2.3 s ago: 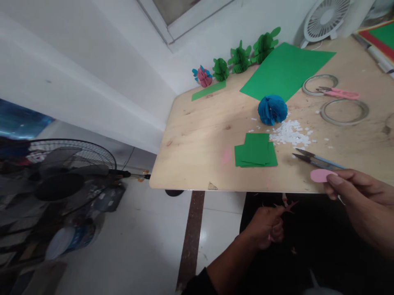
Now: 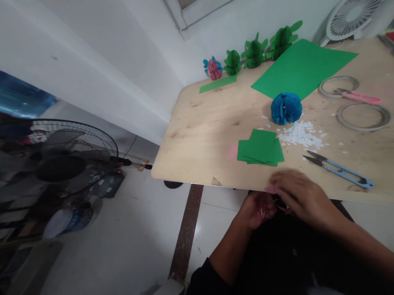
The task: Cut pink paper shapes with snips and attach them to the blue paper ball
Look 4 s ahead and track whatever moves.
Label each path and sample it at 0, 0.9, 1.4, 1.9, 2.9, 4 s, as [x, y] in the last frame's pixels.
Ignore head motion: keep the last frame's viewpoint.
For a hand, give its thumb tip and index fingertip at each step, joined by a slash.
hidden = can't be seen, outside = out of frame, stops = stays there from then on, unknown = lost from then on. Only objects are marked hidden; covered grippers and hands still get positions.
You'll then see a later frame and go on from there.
pink paper oval: [272, 190] [292, 176] [289, 189] [281, 213] [327, 213] outside
bunch of pink paper scraps: [261, 213] [274, 213] [276, 211] [274, 214] [255, 205] hidden
left hand: [267, 191]/[270, 199] [278, 188]/[285, 201] [279, 187]/[290, 199] [278, 188]/[288, 194] [264, 189]/[254, 201] [358, 134]/[357, 137]
right hand: [279, 191]/[272, 187] [299, 185]/[292, 174] [293, 191]/[284, 182] [292, 208]/[281, 202] [335, 214]/[321, 209] outside

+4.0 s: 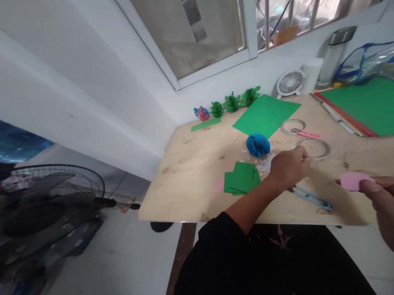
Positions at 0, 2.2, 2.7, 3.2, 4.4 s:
pink paper oval: [355, 181] hidden hidden hidden [251, 173]
pink paper oval: hidden hidden hidden [217, 190] [241, 151]
left hand: [309, 162]/[309, 164] [245, 219]/[242, 213] [228, 231]/[233, 224] [224, 193]/[227, 190] [241, 153]/[237, 157]

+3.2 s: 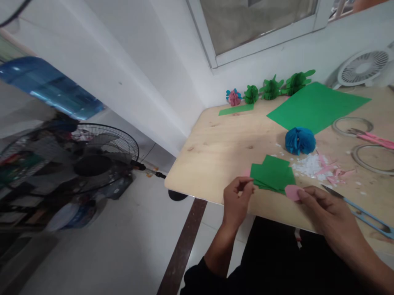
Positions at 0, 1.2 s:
pink paper oval: [245, 179] [284, 144]
left hand: [253, 184]/[255, 182] [284, 146]/[277, 149]

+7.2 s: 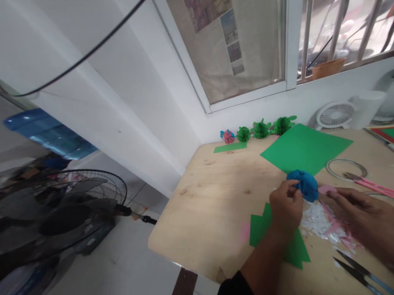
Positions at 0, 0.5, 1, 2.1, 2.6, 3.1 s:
pink paper oval: [326, 190] [325, 192] [324, 193] [324, 193] [323, 194] [317, 196]
left hand: [298, 194]/[300, 183] [298, 194]/[300, 183] [291, 191]/[294, 182] [290, 193]/[292, 196] [286, 189]/[287, 192] [287, 186]/[286, 191]

